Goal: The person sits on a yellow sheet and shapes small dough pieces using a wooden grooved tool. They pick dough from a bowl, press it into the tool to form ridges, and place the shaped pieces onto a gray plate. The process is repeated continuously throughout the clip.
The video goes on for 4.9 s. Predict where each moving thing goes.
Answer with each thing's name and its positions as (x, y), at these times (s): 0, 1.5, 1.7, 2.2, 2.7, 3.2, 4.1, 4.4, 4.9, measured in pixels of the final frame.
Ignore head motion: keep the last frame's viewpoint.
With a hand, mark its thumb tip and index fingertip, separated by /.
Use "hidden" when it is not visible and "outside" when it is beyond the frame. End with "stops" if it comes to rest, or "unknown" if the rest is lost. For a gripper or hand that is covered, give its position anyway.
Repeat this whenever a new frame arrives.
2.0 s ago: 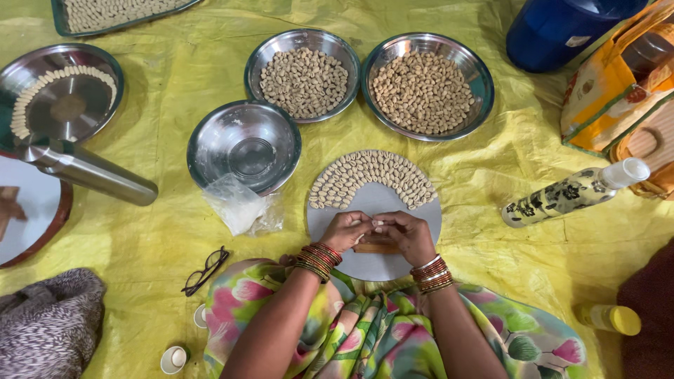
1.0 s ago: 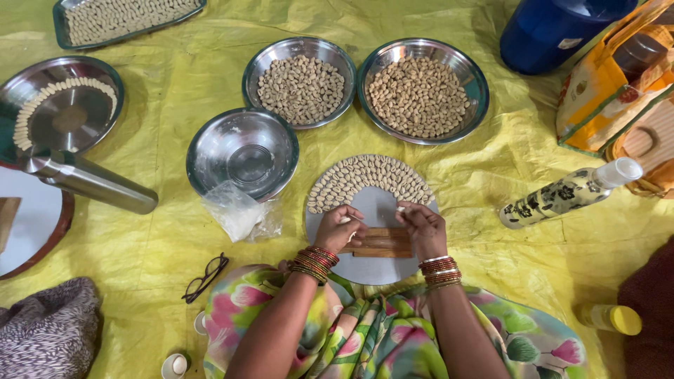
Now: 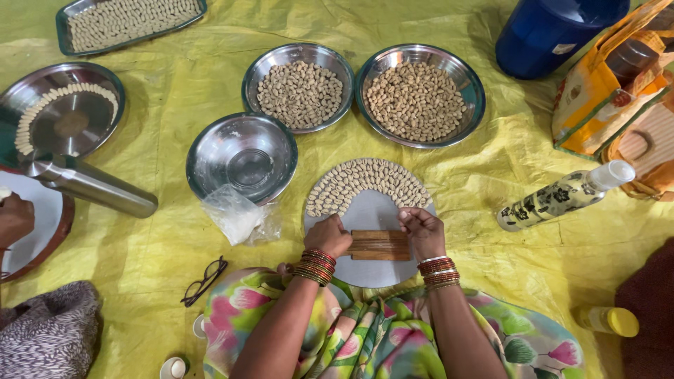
grooved wooden board: (374, 245) (363, 228) (361, 228) (364, 227) (363, 227) (365, 230) (362, 233) stops
small dough piece: (403, 215) (372, 228) (370, 228) (372, 229) (377, 230) (383, 232) (391, 233) (390, 235) (395, 233)
left hand: (344, 234)/(341, 232) (357, 220)/(344, 227) (357, 221)/(343, 226) (355, 221)/(338, 224) (355, 219)/(339, 223) (354, 221)/(337, 225) (341, 217)/(328, 226) (332, 226)/(319, 228) (339, 220)/(326, 220)
right hand: (403, 214)/(400, 210) (376, 228)/(374, 224) (373, 229)/(373, 225) (377, 229)/(376, 225) (384, 230)/(382, 228) (390, 233)/(389, 231) (396, 232)/(394, 229) (389, 236)/(391, 229) (389, 238)/(396, 230)

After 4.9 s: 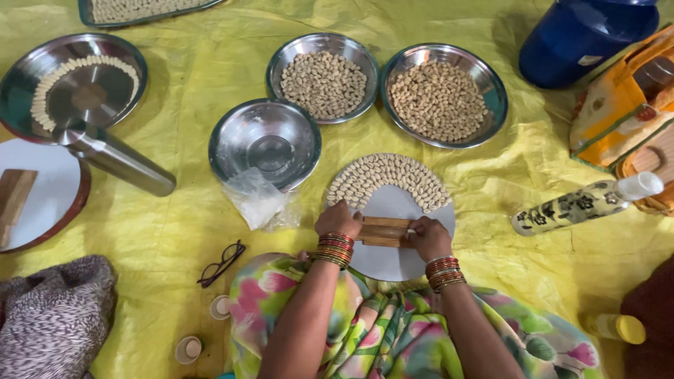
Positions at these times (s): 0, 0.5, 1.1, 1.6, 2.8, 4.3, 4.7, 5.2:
nearly empty steel bowl: (264, 146) (264, 146) (264, 146) (264, 146) (264, 146) (260, 143) (332, 143) (441, 188)
lump of pale dough: hidden (363, 206) (385, 243) (380, 242) hidden hidden hidden hidden
small dough piece: (412, 231) (352, 197) (277, 156) (277, 156) (277, 156) (269, 156) (334, 154) (382, 182)
left hand: (359, 213)/(345, 212) (369, 213)/(368, 204) (403, 223)/(402, 218) (394, 223)/(398, 236) (377, 207)/(377, 222) (244, 172)/(244, 176) (304, 183)/(297, 185) (393, 208)/(392, 209)
right hand: (406, 235)/(413, 228) (369, 185)/(367, 173) (394, 240)/(393, 231) (400, 232)/(397, 225) (417, 226)/(414, 218) (412, 217)/(408, 219) (435, 213)/(428, 214) (447, 212)/(451, 208)

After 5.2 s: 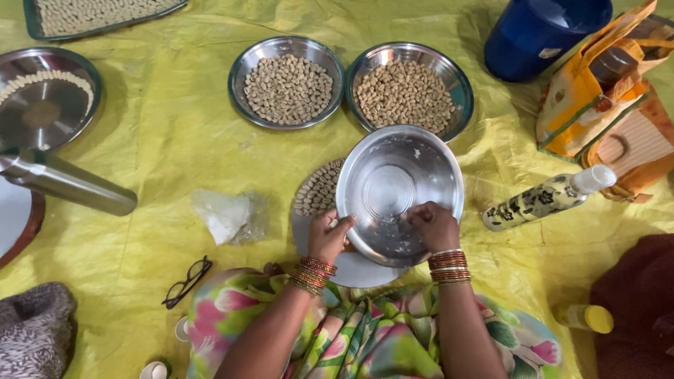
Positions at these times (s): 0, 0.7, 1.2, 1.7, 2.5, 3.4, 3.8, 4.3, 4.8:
nearly empty steel bowl: (399, 196) (400, 197) (407, 207) (427, 224) (416, 221) (252, 155) (237, 165) stops
lump of pale dough: hidden (335, 225) (339, 229) (352, 235) (344, 229) hidden hidden hidden hidden
small dough piece: (341, 191) (404, 220) (416, 211) (415, 202) (408, 197) (235, 160) (220, 173) (228, 176) (228, 176)
small dough piece: hidden hidden hidden hidden hidden hidden (410, 212) (400, 216) (384, 224)
left hand: (354, 218)/(355, 218) (357, 218)/(357, 219) (361, 224)/(360, 225) (376, 234)/(373, 240) (364, 228)/(363, 230) (259, 194)/(260, 196) (248, 198)/(252, 200) (255, 198)/(259, 206) (317, 209)/(314, 211)
right hand: (411, 218)/(416, 213) (401, 225)/(410, 218) (416, 218)/(421, 210) (415, 207)/(417, 201) (427, 206)/(425, 193) (420, 212)/(416, 205) (412, 215)/(410, 211) (404, 221)/(403, 214) (389, 227)/(383, 224)

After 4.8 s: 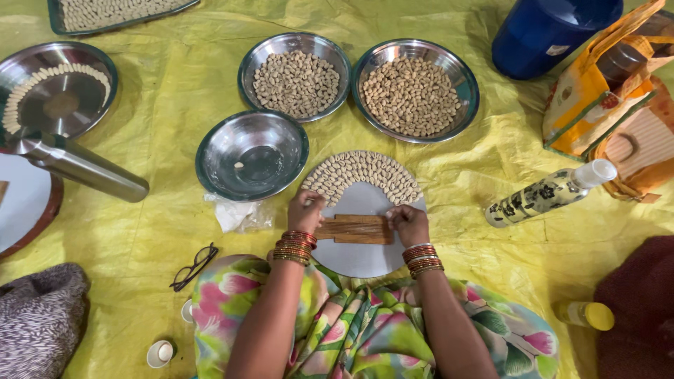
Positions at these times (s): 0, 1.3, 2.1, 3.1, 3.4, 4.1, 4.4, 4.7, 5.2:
lump of pale dough: hidden hidden (328, 216) (326, 214) (326, 214) (325, 214) (320, 213) (315, 216) (304, 203)
small dough piece: (390, 214) (387, 223) (366, 222) (370, 223) (373, 224) (379, 227) (380, 228) (375, 227) (333, 196)
left hand: (324, 197)/(321, 199) (336, 219)/(325, 226) (348, 216)/(336, 218) (344, 215)/(333, 217) (344, 214)/(334, 217) (343, 215)/(332, 219) (340, 215)/(327, 219) (335, 217)/(318, 225) (325, 225)/(314, 226)
right hand: (394, 217)/(388, 214) (388, 223)/(388, 221) (369, 223)/(369, 219) (376, 224)/(375, 220) (379, 224)/(378, 221) (385, 229)/(385, 228) (389, 229)/(386, 227) (377, 222)/(377, 222) (380, 228)/(380, 223)

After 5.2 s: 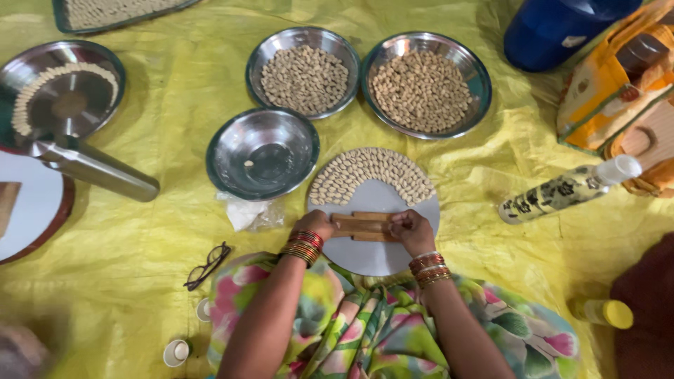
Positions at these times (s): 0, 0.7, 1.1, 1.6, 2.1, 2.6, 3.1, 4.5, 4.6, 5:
lump of pale dough: (320, 203) (302, 181) (298, 180) (300, 180) (319, 188) (370, 219) (369, 222) hidden hidden hidden
small dough piece: (347, 195) (288, 154) (272, 156) (254, 157) stops
left hand: (339, 225)/(327, 225) (313, 162)/(310, 169) (307, 159)/(311, 168) (307, 161)/(311, 171) (309, 165)/(317, 165) (365, 188)/(387, 194) (371, 198)/(382, 214) (349, 211)/(343, 207) (353, 221)/(335, 213) (350, 226)/(329, 214)
right hand: (394, 227)/(394, 222) (296, 156)/(289, 150) (265, 152)/(259, 151) (258, 157)/(250, 150) (336, 162)/(332, 156) (377, 218)/(373, 201) (381, 212)/(380, 203) (390, 207)/(390, 203) (388, 209)/(388, 205) (400, 203)/(392, 211)

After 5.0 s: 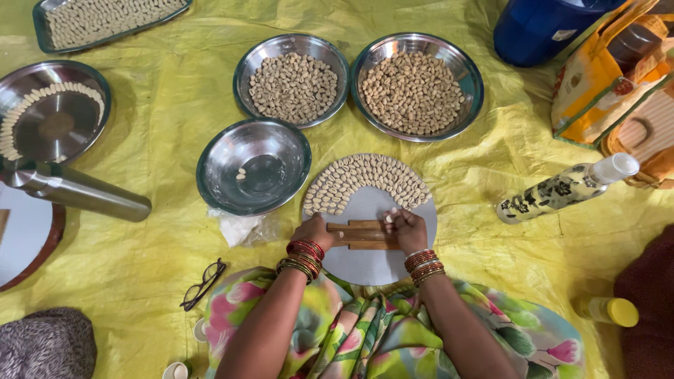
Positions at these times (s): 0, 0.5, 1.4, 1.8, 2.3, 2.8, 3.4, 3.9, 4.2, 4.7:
small dough piece: (389, 219) (394, 220) (388, 218) (376, 225) (367, 227) (369, 227) (374, 229) (379, 229) stops
left hand: (342, 236)/(321, 225) (356, 222)/(335, 229) (352, 216)/(336, 219) (350, 214)/(337, 218) (350, 214)/(334, 218) (349, 214)/(331, 224) (349, 214)/(333, 222) (347, 214)/(334, 222) (347, 215)/(334, 221) (344, 221)/(325, 230)
right hand: (393, 210)/(386, 218) (393, 219)/(392, 215) (389, 216)/(386, 214) (378, 224)/(372, 221) (369, 229)/(366, 223) (370, 227)/(371, 224) (380, 228)/(379, 225) (385, 229)/(384, 228) (387, 230)/(389, 232) (394, 230)/(392, 230)

